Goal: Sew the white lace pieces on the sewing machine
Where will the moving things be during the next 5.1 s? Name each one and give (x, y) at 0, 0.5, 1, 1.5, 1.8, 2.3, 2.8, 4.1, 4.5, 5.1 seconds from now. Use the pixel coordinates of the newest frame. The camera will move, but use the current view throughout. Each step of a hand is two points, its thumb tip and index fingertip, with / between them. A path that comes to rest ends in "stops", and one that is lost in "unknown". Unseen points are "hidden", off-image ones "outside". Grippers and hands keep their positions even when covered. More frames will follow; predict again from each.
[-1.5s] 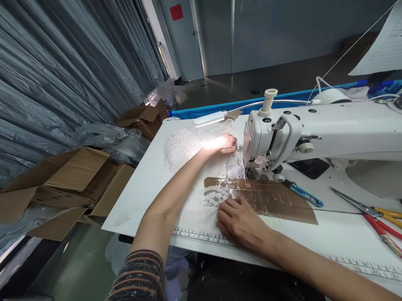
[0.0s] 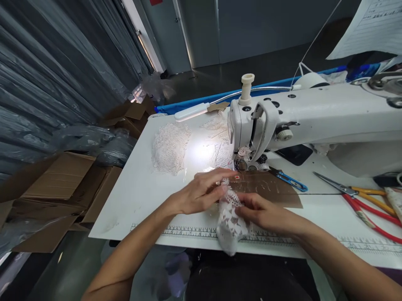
white lace piece: (230, 217) (218, 188) (223, 188) (221, 192) (222, 195) (220, 185) (223, 177) stops
left hand: (229, 190)/(241, 178) (213, 174)/(213, 166) (225, 174)/(229, 175) (232, 179)/(231, 182) (228, 182)/(228, 180) (233, 166)/(224, 164) (229, 185)/(229, 187) (230, 188)/(231, 189) (229, 189)/(230, 190) (231, 193)/(231, 192)
right hand: (230, 216)/(227, 217) (241, 175)/(240, 174) (250, 172)/(248, 171) (237, 185)/(232, 176) (234, 192)/(236, 194) (236, 185)/(242, 181) (243, 180)/(232, 172) (247, 198)/(235, 195) (252, 189)/(238, 184) (250, 190)/(235, 186)

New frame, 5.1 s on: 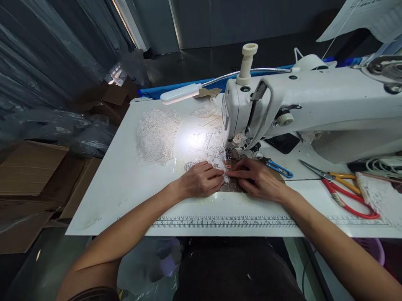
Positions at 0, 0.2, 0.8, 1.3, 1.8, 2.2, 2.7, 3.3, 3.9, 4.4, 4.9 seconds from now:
white lace piece: (215, 170) (216, 170) (213, 169) (215, 168) (216, 166) (217, 160) (215, 153) (214, 149) stops
left hand: (223, 182)/(222, 181) (224, 184)/(222, 179) (221, 177)/(220, 171) (221, 177)/(222, 168) (221, 177)/(223, 167) (222, 173)/(225, 164) (224, 168)/(226, 161) stops

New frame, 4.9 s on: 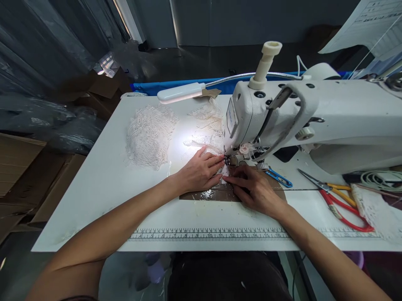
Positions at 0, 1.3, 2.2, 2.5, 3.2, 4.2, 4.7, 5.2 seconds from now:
left hand: (222, 177)/(225, 166) (224, 169)/(222, 166) (223, 168)/(223, 168) (223, 163)/(223, 164) (224, 168)/(226, 168) (225, 173)/(223, 174) stops
right hand: (235, 188)/(223, 179) (236, 179)/(224, 170) (242, 177)/(233, 170) (234, 182)/(224, 171) (251, 170)/(244, 172) (257, 176)/(246, 171) (240, 179)/(228, 170) (236, 183)/(224, 173)

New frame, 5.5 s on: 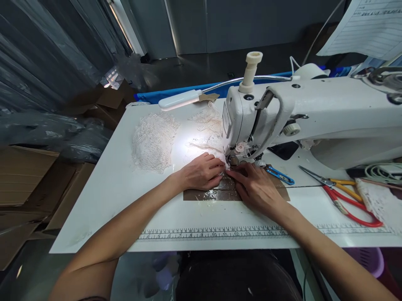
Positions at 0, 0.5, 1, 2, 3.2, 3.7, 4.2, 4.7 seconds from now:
right hand: (238, 182)/(227, 173) (240, 180)/(229, 173) (243, 173)/(234, 172) (239, 182)/(228, 175) (238, 181)/(227, 170) (238, 178)/(228, 169) (239, 174)/(233, 167) unknown

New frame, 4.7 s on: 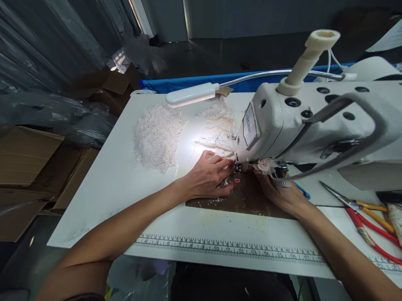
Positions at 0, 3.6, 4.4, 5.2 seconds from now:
white lace piece: hidden (190, 211) (190, 211) (230, 214)
left hand: (235, 186)/(234, 171) (127, 161)/(138, 156) (151, 161)/(155, 165) (215, 191)/(215, 181)

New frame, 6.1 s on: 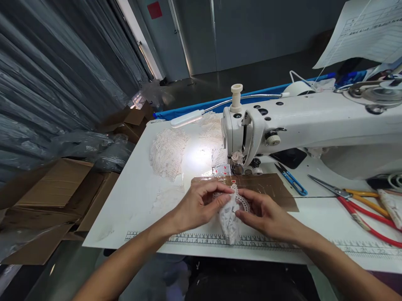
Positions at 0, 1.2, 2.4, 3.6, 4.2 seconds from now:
white lace piece: (231, 214) (209, 183) (219, 186) (222, 189) (221, 189)
left hand: (231, 198)/(234, 194) (234, 193)/(238, 188) (229, 190)/(231, 191) (228, 189)/(231, 184) (229, 190)/(232, 181)
right hand: (235, 213)/(227, 197) (237, 192)/(237, 195) (247, 184)/(236, 175) (243, 196)/(233, 193) (244, 196)/(232, 193)

